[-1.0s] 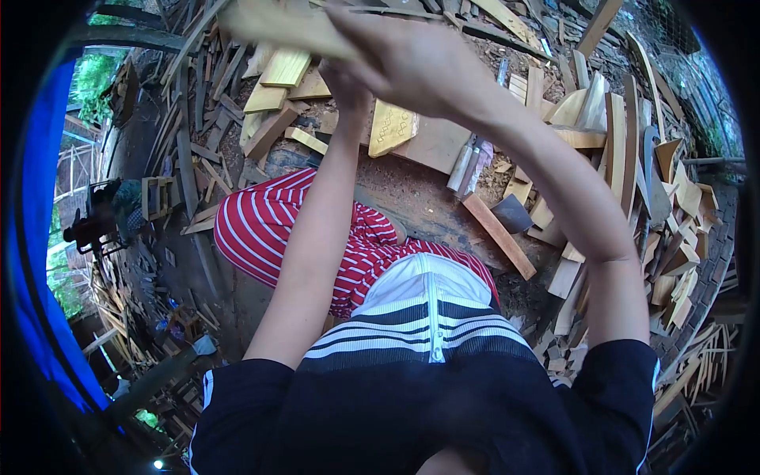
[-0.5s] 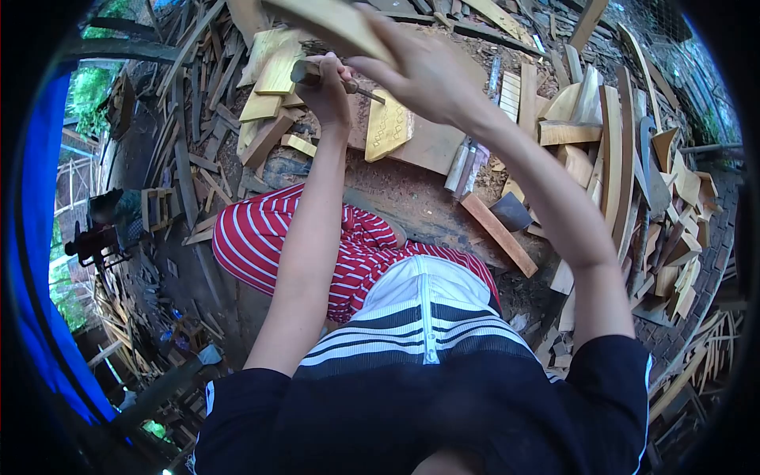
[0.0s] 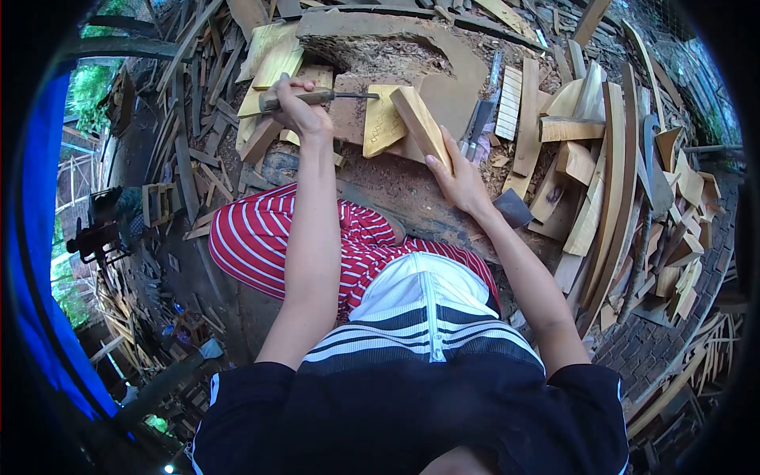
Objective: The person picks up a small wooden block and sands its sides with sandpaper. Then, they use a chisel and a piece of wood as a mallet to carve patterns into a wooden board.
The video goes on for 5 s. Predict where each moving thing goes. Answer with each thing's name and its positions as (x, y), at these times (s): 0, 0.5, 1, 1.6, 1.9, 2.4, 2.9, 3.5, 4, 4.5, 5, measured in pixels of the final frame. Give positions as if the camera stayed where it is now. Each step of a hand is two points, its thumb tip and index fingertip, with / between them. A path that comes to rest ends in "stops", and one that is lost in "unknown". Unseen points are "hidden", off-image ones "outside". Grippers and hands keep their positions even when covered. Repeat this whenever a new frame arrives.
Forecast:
wooden-handled chisel: (316, 97) (317, 82) (322, 80) (328, 70) (319, 76) (308, 94) (314, 91) (317, 89) (318, 87) (335, 76) (332, 79)
long wooden block mallet: (423, 128) (418, 122) (418, 121) (297, 36) (311, 44) (411, 117) (411, 116) (411, 117) (410, 117) (394, 23) (291, 62)
left hand: (279, 77)/(284, 86) (279, 51)/(294, 61) (297, 48)/(303, 58) (347, 46)/(342, 48) (328, 50)/(329, 55) (268, 76)/(274, 83) (288, 64)/(292, 75) (289, 62)/(293, 73) (294, 59)/(293, 68) (338, 46)/(336, 53) (317, 60)/(340, 51)
right hand: (429, 159)/(446, 126) (427, 151)/(442, 116) (427, 152)/(441, 116) (343, 50)/(333, 3) (352, 71)/(352, 20) (419, 144)/(433, 127) (418, 145)/(431, 128) (420, 145)/(433, 127) (420, 146)/(433, 127) (352, 16)/outside (332, 82)/(298, 25)

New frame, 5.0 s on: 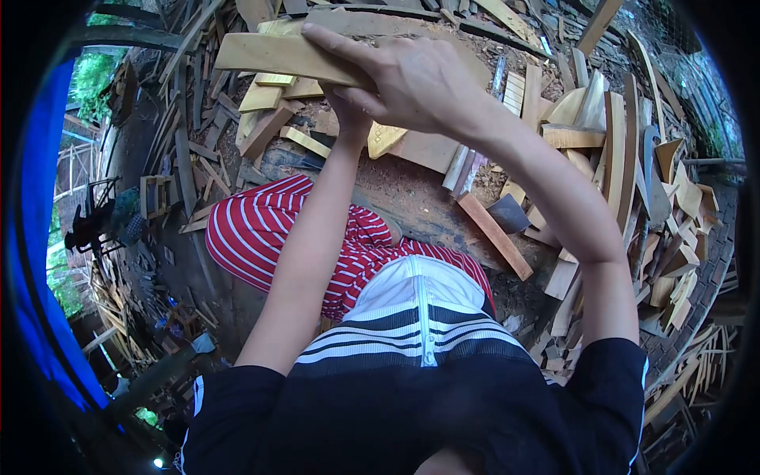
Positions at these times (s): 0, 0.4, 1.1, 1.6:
wooden-handled chisel: (336, 77) (334, 79) (306, 96) (320, 91)
long wooden block mallet: (297, 58) (319, 28) (409, 119) (412, 119)
left hand: (322, 57)/(345, 50) (348, 50)/(342, 55) (275, 70)/(277, 81) (296, 62)/(298, 74)
right hand: (337, 80)/(306, 21) (368, 76)/(365, 19) (418, 153)/(435, 123) (422, 150)/(433, 121)

